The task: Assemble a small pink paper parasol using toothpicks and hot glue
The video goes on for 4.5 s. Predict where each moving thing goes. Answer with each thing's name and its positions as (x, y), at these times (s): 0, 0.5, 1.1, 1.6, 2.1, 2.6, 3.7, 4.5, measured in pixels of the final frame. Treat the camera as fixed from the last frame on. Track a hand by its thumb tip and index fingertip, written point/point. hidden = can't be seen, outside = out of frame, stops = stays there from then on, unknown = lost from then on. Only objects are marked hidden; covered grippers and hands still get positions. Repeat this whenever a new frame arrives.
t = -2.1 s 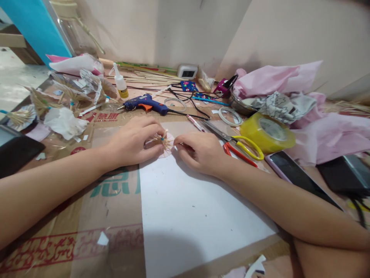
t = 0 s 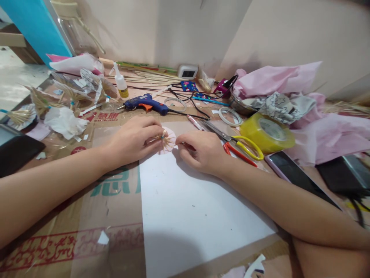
right hand: (181, 147)/(176, 149) (179, 147)/(176, 149) (176, 147)/(172, 150) (176, 149)/(175, 154) (176, 148)/(174, 152) (177, 147)/(174, 152) (177, 147)/(174, 152) (198, 124)/(199, 130)

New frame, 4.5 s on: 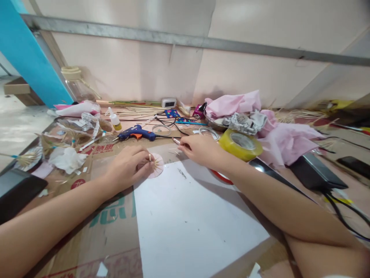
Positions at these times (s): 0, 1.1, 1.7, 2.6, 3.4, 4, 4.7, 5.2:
blue hot glue gun: (136, 132) (133, 132) (179, 97) hidden (181, 160) stops
right hand: (180, 147)/(183, 151) (144, 139)/(141, 135) (181, 105)/(180, 111) unknown

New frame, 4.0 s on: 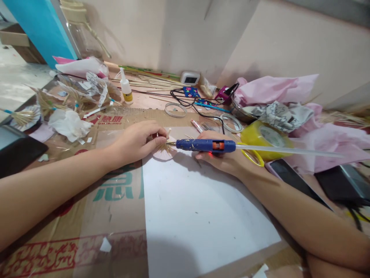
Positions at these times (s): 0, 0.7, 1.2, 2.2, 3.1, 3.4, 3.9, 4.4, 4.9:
small pink paper parasol: (165, 148) (165, 149) (165, 149) (168, 143) (167, 145) (172, 152) (172, 151) stops
blue hot glue gun: (206, 145) (206, 146) (206, 147) (204, 148) (269, 88) (194, 89) (154, 108) stops
left hand: (164, 138)/(165, 141) (164, 139)/(165, 140) (164, 139)/(164, 141) (164, 137)/(163, 138) (164, 138)/(164, 139) (170, 149)/(170, 149) (170, 146)/(168, 146) (168, 144)/(166, 144) (167, 143)/(165, 143)
right hand: (192, 154)/(200, 154) (192, 156)/(200, 157) (192, 156)/(201, 155) (193, 157)/(201, 157) (282, 81)/(235, 108) (187, 80)/(193, 100) (164, 100)/(168, 106) (200, 136)/(198, 140) (198, 138)/(196, 139)

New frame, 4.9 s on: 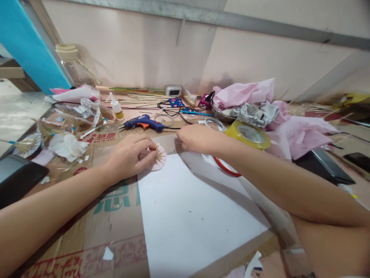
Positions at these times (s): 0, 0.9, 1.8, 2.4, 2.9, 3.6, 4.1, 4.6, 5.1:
right hand: (185, 144)/(184, 145) (188, 145)/(187, 149) (172, 151)/(172, 148) (168, 155)/(164, 156) (168, 168)/(165, 168) (167, 169)/(166, 168) (166, 168)/(165, 169) (166, 168)/(165, 169) (165, 166)/(163, 166)

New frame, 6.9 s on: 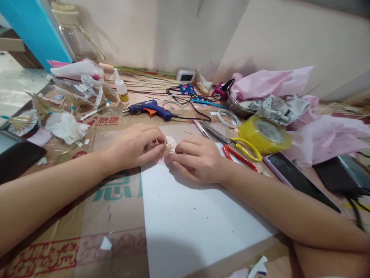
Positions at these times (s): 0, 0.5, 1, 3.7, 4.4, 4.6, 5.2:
clear pen with red ink: (202, 130) (202, 130) (202, 130) (243, 134) (217, 164) (215, 163) (212, 162)
left hand: (162, 146)/(163, 145) (162, 146)/(162, 145) (162, 146)/(162, 145) (169, 158)/(164, 145) (164, 150)/(164, 145) (164, 150)/(164, 145) (167, 152)/(165, 145)
right hand: (173, 162)/(171, 163) (172, 162)/(170, 163) (171, 162)/(168, 162) (214, 126)/(199, 150) (192, 155)/(179, 160) (182, 158)/(178, 160) (179, 155)/(181, 161)

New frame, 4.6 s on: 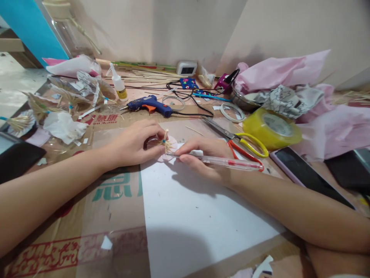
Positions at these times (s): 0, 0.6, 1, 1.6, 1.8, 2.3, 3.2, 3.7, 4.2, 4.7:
clear pen with red ink: (217, 161) (214, 159) (211, 159) (211, 160) (210, 159) (210, 159) (201, 158) (200, 156) (237, 166) (247, 134)
right hand: (182, 155)/(178, 158) (179, 152)/(181, 159) (177, 153)/(179, 158) (177, 153)/(179, 159) (176, 153)/(178, 158) (176, 154)/(178, 158) (175, 154)/(175, 159) (174, 154)/(175, 158) (204, 154)/(194, 161) unknown

